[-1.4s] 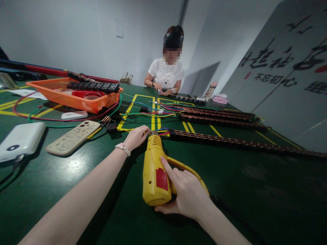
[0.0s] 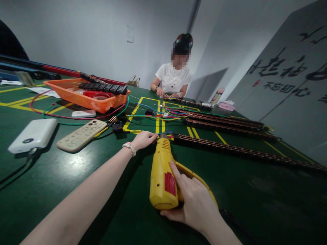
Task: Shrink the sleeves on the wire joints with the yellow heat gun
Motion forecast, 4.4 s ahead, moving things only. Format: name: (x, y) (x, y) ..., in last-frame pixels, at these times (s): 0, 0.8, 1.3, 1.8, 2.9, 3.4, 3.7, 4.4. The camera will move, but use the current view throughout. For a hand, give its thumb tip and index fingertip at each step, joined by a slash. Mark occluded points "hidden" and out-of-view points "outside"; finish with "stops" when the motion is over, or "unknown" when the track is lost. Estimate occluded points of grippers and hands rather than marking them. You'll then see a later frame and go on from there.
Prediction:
yellow heat gun: (164, 175) (167, 172) (166, 175) (163, 178) (166, 177) (179, 173) (180, 173) (168, 173)
right hand: (163, 213)/(173, 163) (164, 207)/(175, 162) (166, 211)/(175, 163) (164, 216)/(171, 164) (169, 218)/(174, 164) (182, 208)/(187, 162) (182, 206)/(190, 163) (170, 212)/(176, 162)

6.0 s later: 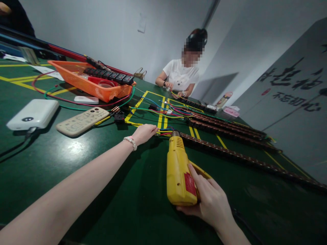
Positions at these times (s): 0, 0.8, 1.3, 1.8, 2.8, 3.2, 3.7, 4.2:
yellow heat gun: (181, 173) (166, 172) (173, 171) (180, 172) (171, 171) (168, 169) (173, 167) (175, 167)
right hand: (179, 204)/(192, 165) (164, 211)/(175, 162) (172, 207)/(182, 162) (179, 205)/(190, 164) (170, 209)/(180, 162) (167, 205)/(178, 160) (172, 202)/(183, 160) (173, 201)/(184, 160)

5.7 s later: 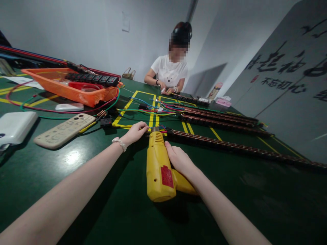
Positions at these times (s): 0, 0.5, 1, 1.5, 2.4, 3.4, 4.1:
yellow heat gun: (160, 168) (159, 167) (168, 165) (156, 166) (171, 169) (157, 168) (162, 166)
right hand: (165, 141)/(165, 154) (165, 141)/(165, 153) (171, 141)/(171, 154) (162, 139)/(163, 151) (176, 144)/(175, 157) (163, 142)/(164, 153) (169, 143)/(169, 155)

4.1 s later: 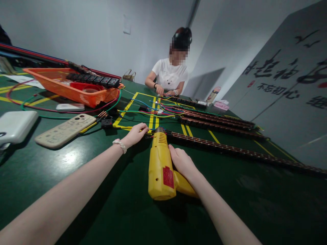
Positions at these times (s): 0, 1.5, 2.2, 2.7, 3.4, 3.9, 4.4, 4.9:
yellow heat gun: (162, 167) (171, 169) (170, 168) (166, 166) (158, 163) (150, 163) (149, 163) (152, 165)
right hand: (169, 144)/(169, 157) (178, 146)/(177, 158) (178, 147)/(176, 157) (176, 144)/(173, 154) (169, 142)/(167, 152) (162, 141)/(160, 150) (159, 139)/(156, 145) (162, 137)/(160, 150)

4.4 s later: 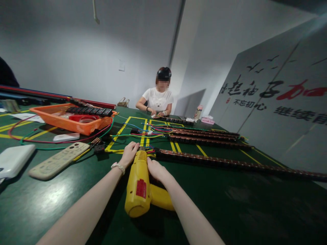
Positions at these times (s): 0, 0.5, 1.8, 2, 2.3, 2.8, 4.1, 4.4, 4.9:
right hand: (147, 158)/(146, 165) (148, 156)/(149, 169) (149, 158)/(149, 165) (146, 157)/(146, 167) (146, 156)/(147, 170) (151, 158)/(152, 168) (150, 157)/(151, 164) (146, 159)/(148, 162) (146, 157)/(147, 166)

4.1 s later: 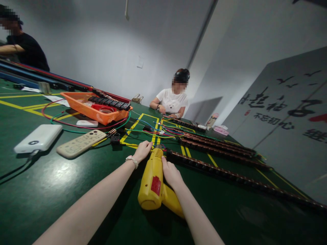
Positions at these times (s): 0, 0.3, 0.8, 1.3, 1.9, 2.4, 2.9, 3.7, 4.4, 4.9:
yellow heat gun: (152, 180) (150, 181) (149, 180) (160, 183) (159, 182) (149, 180) (154, 182) (162, 184) (149, 181) (160, 184)
right hand: (163, 157)/(161, 164) (159, 158)/(158, 162) (159, 157)/(157, 166) (169, 160)/(167, 166) (168, 158)/(166, 167) (158, 155)/(156, 165) (163, 156)/(161, 168) (170, 159)/(168, 168) (159, 157)/(156, 166) (168, 159)/(166, 172)

